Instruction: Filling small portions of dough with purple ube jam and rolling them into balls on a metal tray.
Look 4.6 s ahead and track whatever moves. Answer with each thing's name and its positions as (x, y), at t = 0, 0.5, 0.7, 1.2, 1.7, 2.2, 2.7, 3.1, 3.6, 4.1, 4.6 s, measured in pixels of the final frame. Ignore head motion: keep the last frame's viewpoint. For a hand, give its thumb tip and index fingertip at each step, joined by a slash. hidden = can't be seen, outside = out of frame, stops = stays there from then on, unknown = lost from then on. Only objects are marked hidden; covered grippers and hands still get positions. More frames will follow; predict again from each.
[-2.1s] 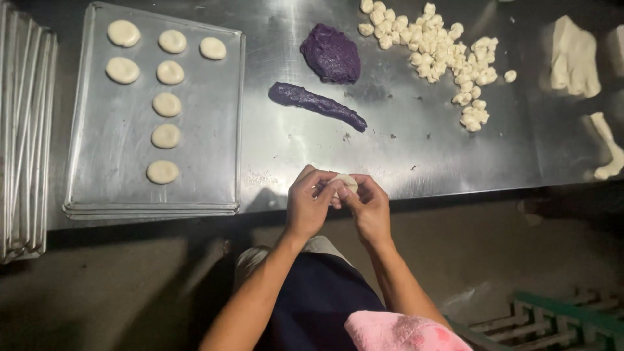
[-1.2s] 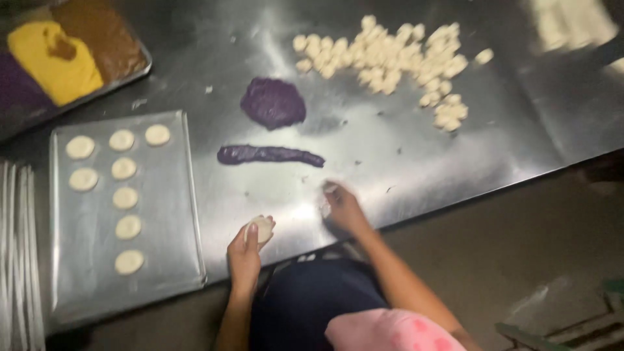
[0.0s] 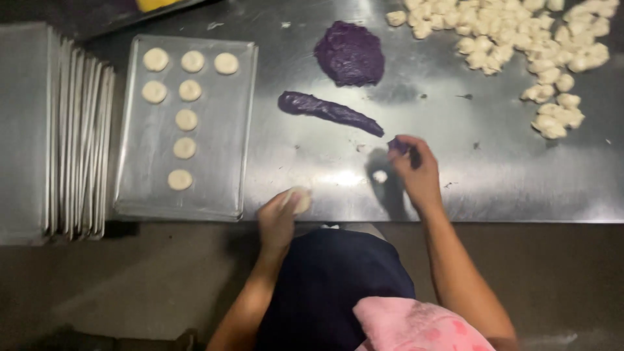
white dough portion: (299, 200) (342, 198) (343, 195) (356, 202) (355, 208) (379, 201) (364, 193) (364, 195) (360, 197) (358, 191) (355, 185)
small lump of purple ube jam: (398, 147) (354, 201) (352, 198) (355, 203) (353, 202) (378, 199) hidden hidden hidden hidden hidden
left hand: (297, 195)/(302, 190) (339, 194)/(349, 183) (349, 201)/(351, 183) (349, 207)/(354, 184) (356, 203)/(347, 165) (371, 207)/(370, 193) (360, 196)/(364, 192) (359, 195)/(360, 189) (343, 201)/(344, 186) (356, 193)/(349, 180) (341, 205)/(337, 195)
right hand: (388, 155)/(394, 140) (353, 207)/(353, 193) (353, 213)/(353, 185) (359, 210)/(363, 183) (363, 219)/(368, 182) (385, 206)/(389, 192) (369, 197)/(368, 189) (369, 196)/(373, 190) (367, 181)/(366, 168) (355, 159)/(357, 141) (355, 181)/(353, 174)

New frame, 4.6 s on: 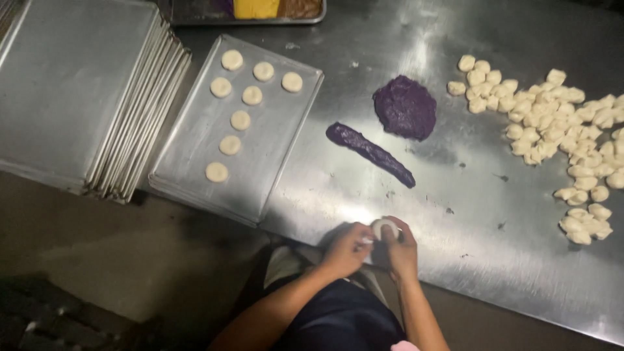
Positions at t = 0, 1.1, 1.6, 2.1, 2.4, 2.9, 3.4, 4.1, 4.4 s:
white dough portion: (384, 229) hidden (304, 122) stops
white dough portion: hidden hidden hidden hidden (601, 254) (516, 289) (494, 296) (383, 268) (303, 252)
left hand: (370, 246)/(368, 235) (217, 199)/(224, 198) (326, 262)/(336, 237) (383, 270)/(393, 232) (393, 265)/(401, 229) (502, 296)/(503, 278) (499, 293)/(495, 283) (379, 261)/(386, 254) (295, 248)/(306, 238)
right hand: (386, 225)/(384, 218) (271, 116)/(280, 100) (430, 266)/(432, 256) (553, 269)/(553, 269) (594, 251)/(597, 261) (523, 292)/(525, 280) (494, 298)/(494, 279) (414, 270)/(404, 254) (424, 204)/(442, 194)

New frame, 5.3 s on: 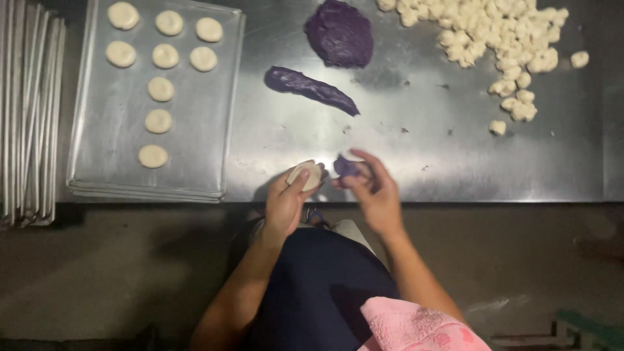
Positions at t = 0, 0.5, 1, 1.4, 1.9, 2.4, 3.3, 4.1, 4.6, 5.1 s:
white dough portion: (305, 175) (346, 207) (318, 229) (318, 241) (325, 241) (342, 217) (330, 203) (319, 177) (317, 181) (320, 177)
small lump of purple ube jam: (345, 166) (356, 210) (318, 229) (318, 240) hidden hidden (330, 202) hidden hidden hidden
left hand: (301, 171)/(311, 163) (348, 207)/(347, 187) (312, 230)/(318, 207) (311, 234)/(326, 218) (321, 236)/(335, 219) (331, 213)/(342, 201) (318, 211)/(324, 189) (317, 177)/(322, 173) (316, 180)/(314, 179) (305, 183)/(305, 175)
right hand: (347, 178)/(353, 151) (358, 220)/(363, 200) (327, 250)/(337, 218) (315, 252)/(323, 234) (330, 239)/(334, 228) (348, 218)/(353, 209) (347, 204)/(348, 200) (322, 180)/(322, 174) (324, 184)/(321, 175) (325, 140)/(327, 121)

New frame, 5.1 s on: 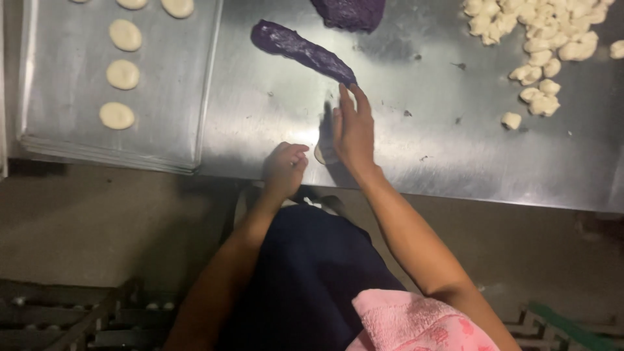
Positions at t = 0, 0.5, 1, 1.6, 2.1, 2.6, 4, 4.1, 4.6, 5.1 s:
white dough portion: (323, 153) (324, 149) (291, 138) (73, 21) (61, 36) stops
white dough portion: (511, 120) (511, 120) (511, 120) (511, 120) (511, 120) (511, 120) (316, 159) (285, 157) (244, 159) (233, 159)
left hand: (305, 158)/(306, 149) (320, 159)/(314, 146) (245, 147)/(246, 140) (53, 173)/(56, 164) (80, 115)/(91, 112) (277, 162)/(284, 115) (303, 159)/(305, 145) (288, 156)/(294, 151) (261, 160)/(266, 150) (229, 155)/(241, 148)
right hand: (335, 112)/(340, 89) (352, 128)/(345, 123) (288, 138)/(292, 128) (73, 21)/(72, 1) (44, 16)/outside (350, 162)/(363, 144) (319, 153)/(315, 151) (292, 156)/(289, 154) (265, 161)/(262, 158) (319, 126)/(327, 113)

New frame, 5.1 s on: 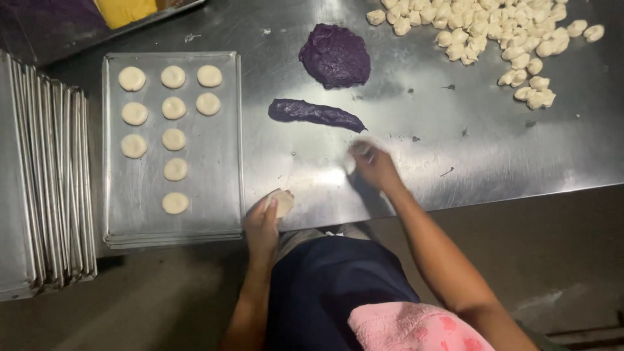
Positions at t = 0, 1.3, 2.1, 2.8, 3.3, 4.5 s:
white dough portion: (281, 203) (306, 186) (285, 189) (351, 218) (358, 222) (332, 195)
small lump of purple ube jam: hidden (323, 194) (285, 193) (345, 214) (358, 218) hidden
left hand: (276, 200)/(283, 192) (301, 190)/(313, 177) (280, 197)/(284, 173) (344, 216)/(346, 182) (345, 219)/(346, 207) (326, 198)/(329, 194)
right hand: (346, 157)/(349, 144) (325, 203)/(323, 182) (300, 193)/(297, 167) (360, 233)/(363, 211) (368, 238)/(372, 212) (333, 198)/(335, 191)

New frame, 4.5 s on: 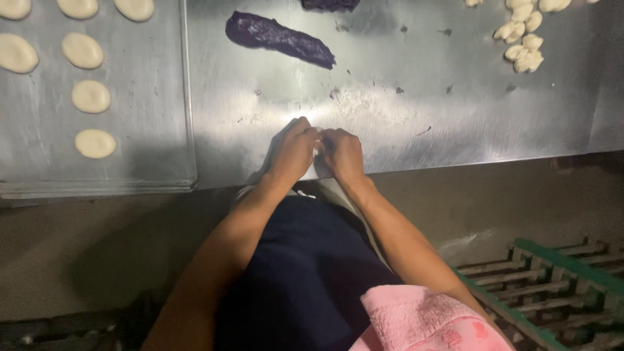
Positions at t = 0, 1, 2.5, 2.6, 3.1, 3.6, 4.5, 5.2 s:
white dough portion: (318, 139) (338, 154) (150, 38) stops
white dough portion: hidden hidden hidden hidden hidden outside (292, 147) (245, 156)
left hand: (313, 142)/(317, 138) (332, 166)/(329, 151) (179, 143)/(188, 132) (224, 151)/(229, 126) (328, 160)/(335, 101) (332, 155)/(341, 96) (282, 145)/(284, 127) (242, 144)/(256, 142)
right hand: (319, 143)/(322, 135) (342, 136)/(327, 141) (291, 81)/(298, 62) (351, 103)/(357, 89) (430, 99)/(433, 91) outside (285, 148)/(282, 142) (263, 141)/(260, 134)

